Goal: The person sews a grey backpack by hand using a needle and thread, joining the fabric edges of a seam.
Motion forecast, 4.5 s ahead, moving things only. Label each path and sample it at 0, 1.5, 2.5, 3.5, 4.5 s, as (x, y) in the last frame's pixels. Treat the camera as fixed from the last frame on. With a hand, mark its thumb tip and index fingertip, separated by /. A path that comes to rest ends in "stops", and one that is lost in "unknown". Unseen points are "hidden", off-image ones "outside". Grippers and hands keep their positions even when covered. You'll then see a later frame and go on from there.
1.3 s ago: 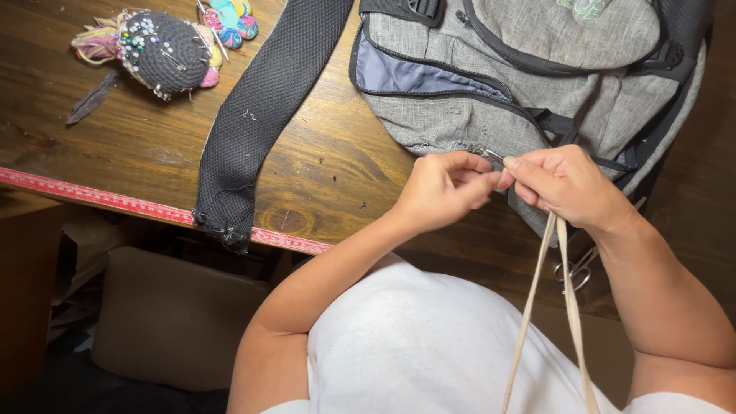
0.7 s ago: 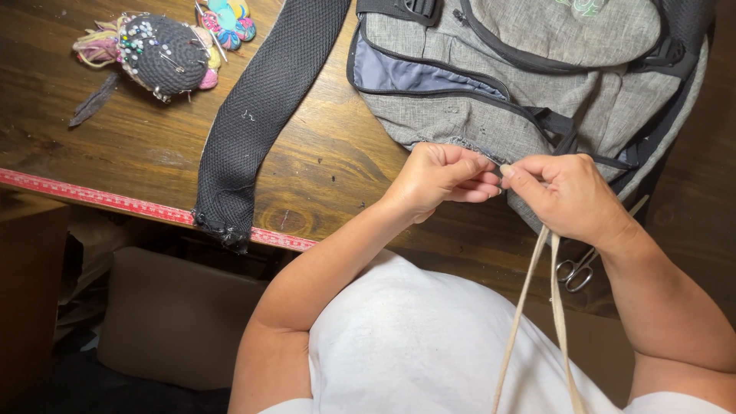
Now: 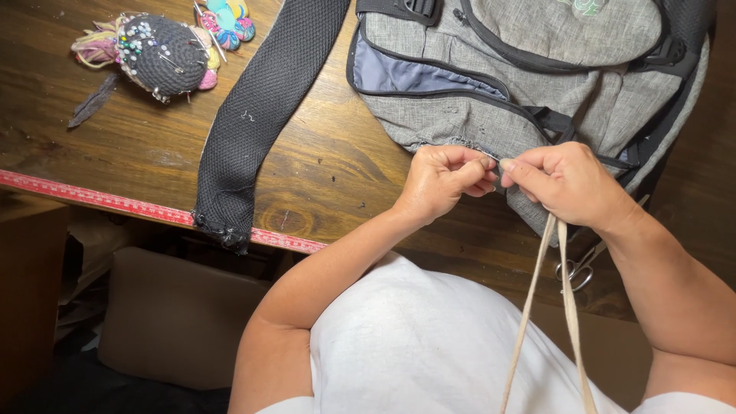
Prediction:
grey backpack: (535, 75) (537, 107) (549, 57) (564, 59) (556, 58)
yellow-handled thread snips on a cord: (513, 169) (543, 306) (525, 331) stops
left hand: (484, 164)/(493, 167) (514, 368)/(553, 364) (452, 176)/(457, 118) (502, 182)/(530, 139) (526, 168)/(541, 153)
right hand: (506, 166)/(507, 190) (534, 300)/(531, 306) (474, 171)/(503, 142) (534, 169)/(533, 182) (542, 141)/(559, 145)

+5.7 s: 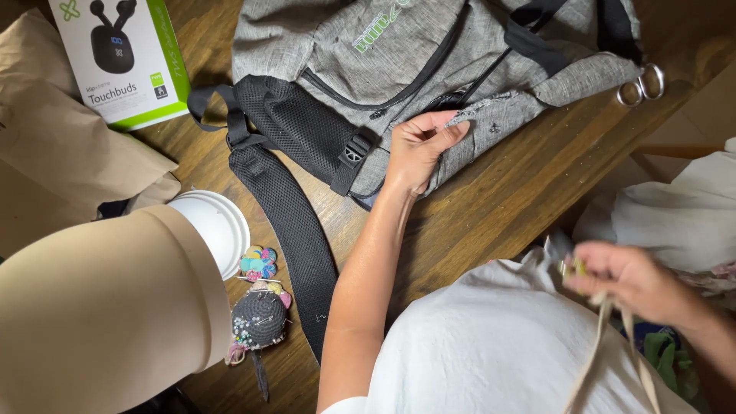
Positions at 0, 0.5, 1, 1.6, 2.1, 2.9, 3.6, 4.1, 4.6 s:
grey backpack: (420, 67) (421, 60) (420, 55) (415, 54) (415, 53) (406, 55) stops
yellow-handled thread snips on a cord: (572, 263) (475, 143) (465, 131) (466, 141) (468, 140) (464, 143) (471, 144) (474, 145) (480, 148)
right hand: (575, 284)/(566, 286) (482, 153)/(481, 151) (477, 135)/(472, 155) (479, 146)/(477, 159) (477, 144)/(468, 148) (488, 122)/(471, 155) (477, 126)/(475, 158) (482, 128)/(470, 160) (492, 128)/(474, 159)

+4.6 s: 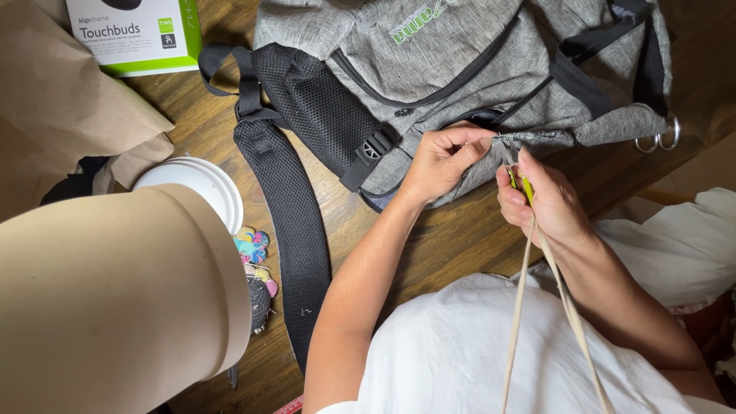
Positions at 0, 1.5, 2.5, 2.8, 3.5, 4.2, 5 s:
grey backpack: (451, 58) (456, 62) (467, 65) (462, 64) (460, 62) (472, 64) (469, 63)
yellow-handled thread snips on a cord: (519, 175) (548, 153) (542, 160) (542, 158) (540, 163) (553, 170) (568, 159)
left hand: (488, 146)/(497, 136) (503, 178)/(506, 155) (512, 152)/(518, 147) (503, 150)/(511, 145) (505, 153)/(513, 146) (506, 150)/(525, 139) (490, 152)/(514, 139)
right hand: (520, 152)/(495, 179) (523, 148)/(518, 157) (517, 147)/(532, 141) (528, 137)/(529, 136) (521, 135)/(523, 139) (520, 149)/(538, 138) (539, 138)/(553, 122)

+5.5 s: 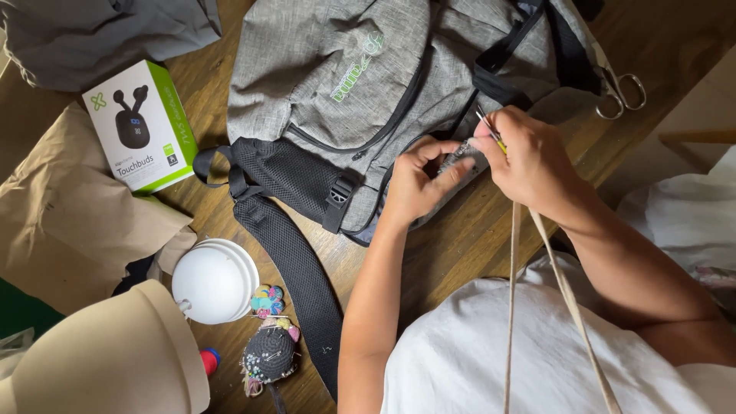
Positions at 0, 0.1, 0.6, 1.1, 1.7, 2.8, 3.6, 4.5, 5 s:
yellow-handled thread snips on a cord: (497, 138) (499, 136) (493, 181) (513, 176) (521, 178) (529, 177) (536, 184) (532, 185) (527, 166)
left hand: (468, 166)/(464, 147) (466, 157)/(470, 151) (458, 163)/(460, 156) (473, 181)/(475, 171) (479, 181)/(482, 179) (479, 184)/(486, 174) (479, 180)/(488, 180) (496, 197)/(504, 175) (476, 174)/(482, 167)
right hand: (476, 138)/(483, 134) (476, 131)/(483, 131) (469, 172)/(481, 161) (486, 177)/(483, 183) (497, 181)/(504, 199) (501, 174)/(502, 180) (509, 185)/(510, 193) (507, 192)/(505, 188) (502, 160)/(498, 148)

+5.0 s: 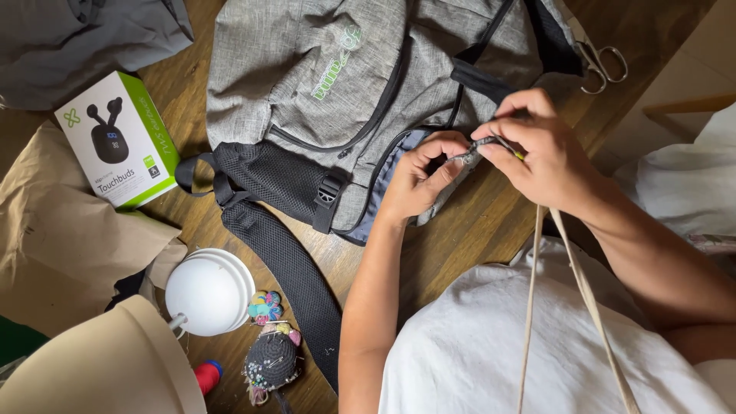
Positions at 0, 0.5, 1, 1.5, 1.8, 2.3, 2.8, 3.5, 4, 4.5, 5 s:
yellow-handled thread snips on a cord: (514, 151) (519, 117) (488, 157) (497, 157) (487, 162) (485, 164) (486, 162) (488, 159) (485, 163) (485, 165) (486, 171)
left hand: (464, 162)/(469, 155) (462, 147)/(463, 140) (462, 147)/(466, 136) (460, 146)/(470, 135) (464, 148)/(469, 136) (464, 148)/(468, 136) (466, 150)/(466, 134) (467, 149)/(466, 134) (466, 149)/(466, 134) (466, 150)/(466, 135) (467, 156)/(466, 141)
right hand: (488, 147)/(483, 134) (497, 117)/(505, 136) (466, 149)/(471, 183) (473, 150)/(478, 187) (463, 156)/(474, 193) (462, 158)/(468, 193) (463, 156)/(468, 190) (467, 153)/(467, 185) (462, 157)/(467, 191) (463, 155)/(465, 189) (463, 166)/(476, 203)

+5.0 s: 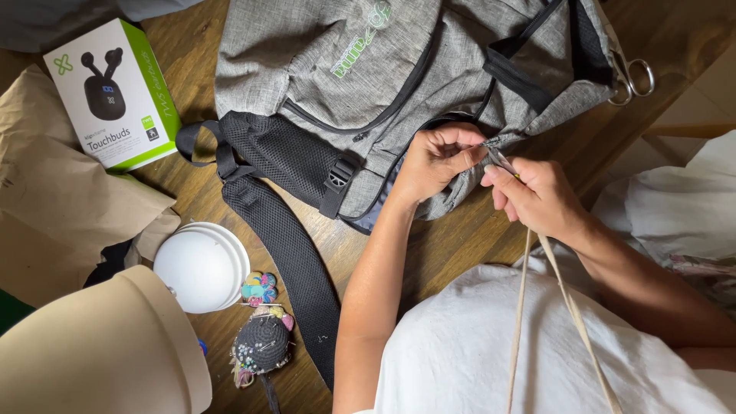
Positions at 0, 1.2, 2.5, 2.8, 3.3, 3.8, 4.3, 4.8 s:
grey backpack: (397, 83) (396, 87) (411, 96) (409, 98) (411, 97) (434, 106) (415, 124) (436, 141)
yellow-handled thread snips on a cord: (509, 171) (506, 170) (560, 187) (555, 192) (552, 182) (581, 145) (469, 173) (523, 199)
left hand: (488, 154)/(488, 138) (488, 152)/(489, 138) (509, 219)/(500, 194) (514, 206)/(500, 193) (506, 212)/(489, 216) (500, 189)/(508, 186) (454, 210)/(457, 209) (476, 216)/(473, 215)
right hand: (486, 164)/(494, 203) (489, 158)/(482, 183) (523, 186)/(520, 199) (523, 198)/(525, 204) (516, 188)/(527, 200) (538, 164)/(534, 157) (451, 194)/(448, 191) (495, 217)/(496, 217)

